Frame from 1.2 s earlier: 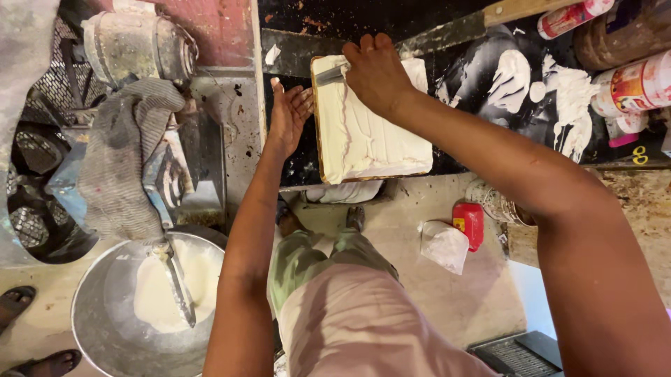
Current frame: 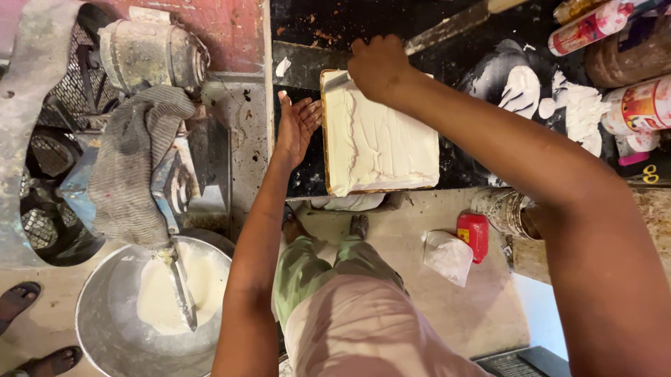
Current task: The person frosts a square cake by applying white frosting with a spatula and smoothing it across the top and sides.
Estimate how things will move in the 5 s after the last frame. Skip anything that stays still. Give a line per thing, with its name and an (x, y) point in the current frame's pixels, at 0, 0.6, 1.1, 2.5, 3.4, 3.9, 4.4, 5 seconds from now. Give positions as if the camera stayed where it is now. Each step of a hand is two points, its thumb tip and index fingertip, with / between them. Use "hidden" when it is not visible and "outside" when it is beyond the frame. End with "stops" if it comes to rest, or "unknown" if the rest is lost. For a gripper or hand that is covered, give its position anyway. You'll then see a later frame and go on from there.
long frosting knife with wooden handle: (446, 28) (446, 28) (467, 113) (423, 133) (404, 144) (479, 130) (580, 166) (486, 239)
left hand: (280, 96)/(310, 98) (279, 96)/(310, 98) (281, 93)/(309, 96) (284, 321)/(272, 296) (298, 332)/(287, 310) (301, 325)/(290, 304) (292, 281)/(285, 251) (430, 217)/(436, 214)
right hand: (372, 80)/(369, 76) (372, 76)/(368, 78) (378, 156)/(375, 155) (395, 207)/(398, 200) (383, 218)/(387, 209) (435, 201)/(438, 194) (506, 194)/(492, 194) (487, 244)/(490, 226)

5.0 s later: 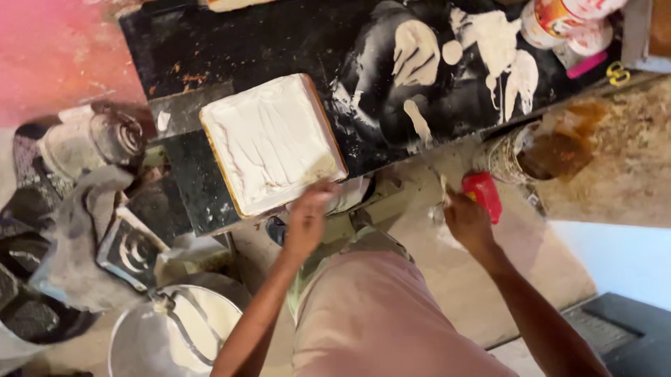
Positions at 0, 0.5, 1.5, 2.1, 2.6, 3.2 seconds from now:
long frosting knife with wooden handle: (447, 195) (447, 70) (414, 123) (460, 84) (457, 176) (401, 129)
left hand: (325, 199)/(331, 194) (397, 168)/(398, 174) (368, 201)/(367, 199) (404, 192)/(404, 183) (198, 203)/(211, 203) (209, 194)/(228, 193)
right hand: (449, 200)/(447, 179) (422, 118)/(426, 96) outside (430, 129)/(425, 123) (454, 178)/(463, 158) (406, 133)/(403, 117)

